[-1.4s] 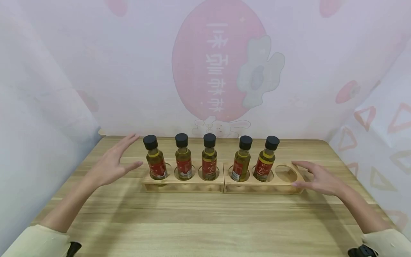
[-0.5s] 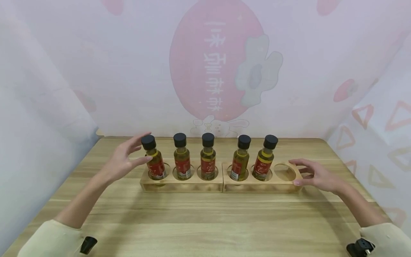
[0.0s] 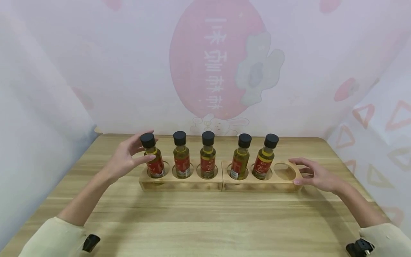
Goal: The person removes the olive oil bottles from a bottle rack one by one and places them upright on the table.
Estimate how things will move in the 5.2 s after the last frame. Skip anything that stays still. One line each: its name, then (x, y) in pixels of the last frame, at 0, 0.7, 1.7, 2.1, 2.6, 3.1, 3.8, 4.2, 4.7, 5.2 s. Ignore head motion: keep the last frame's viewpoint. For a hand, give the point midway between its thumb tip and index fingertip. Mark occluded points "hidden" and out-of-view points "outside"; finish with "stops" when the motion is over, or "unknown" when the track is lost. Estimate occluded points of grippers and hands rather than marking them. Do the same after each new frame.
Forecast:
olive oil bottle with black cap and red label: (153, 158) (153, 158) (154, 158) (154, 157) (155, 156) (155, 154) (156, 149) (157, 141) (157, 132) (157, 128)
left hand: (149, 143) (148, 146) (149, 144) (149, 142) (150, 139) (149, 135) (149, 128) (148, 118) (147, 109) (147, 106)

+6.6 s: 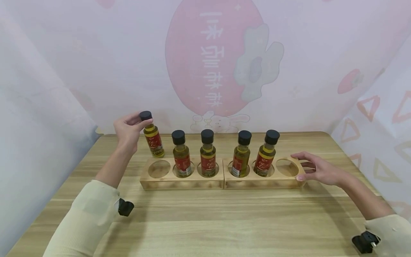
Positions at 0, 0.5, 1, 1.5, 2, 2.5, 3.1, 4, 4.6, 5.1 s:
left hand: (142, 116) (140, 117) (139, 117) (139, 119) (134, 124) (135, 127) (156, 132) (174, 139) stops

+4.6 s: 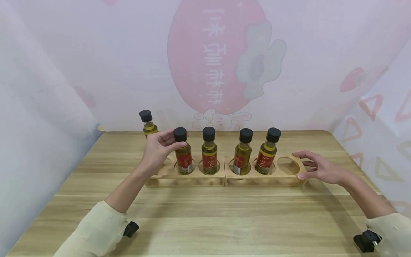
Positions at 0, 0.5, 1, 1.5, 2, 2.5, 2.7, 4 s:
olive oil bottle with black cap and red label: (183, 152) (183, 153) (183, 152) (183, 150) (181, 147) (180, 142) (179, 138) (176, 128)
left hand: (178, 137) (178, 136) (178, 137) (176, 132) (173, 126) (172, 118) (170, 115) (168, 109)

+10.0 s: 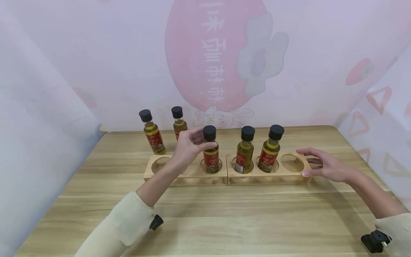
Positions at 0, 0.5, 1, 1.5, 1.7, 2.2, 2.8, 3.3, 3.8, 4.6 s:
olive oil bottle with black cap and red label: (211, 151) (211, 151) (211, 150) (211, 151) (211, 150) (212, 151) (212, 149) (210, 145) (210, 142) (209, 136)
left hand: (207, 136) (208, 135) (208, 135) (209, 135) (208, 134) (208, 134) (209, 131) (205, 123) (206, 120) (206, 113)

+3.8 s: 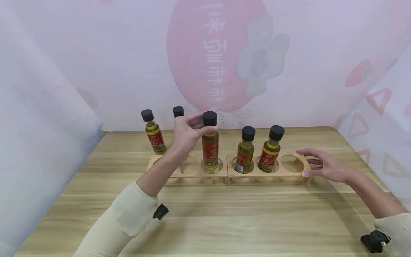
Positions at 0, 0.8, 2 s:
olive oil bottle with black cap and red label: (211, 142) (210, 136) (209, 125)
left hand: (207, 120) (207, 113) (204, 103)

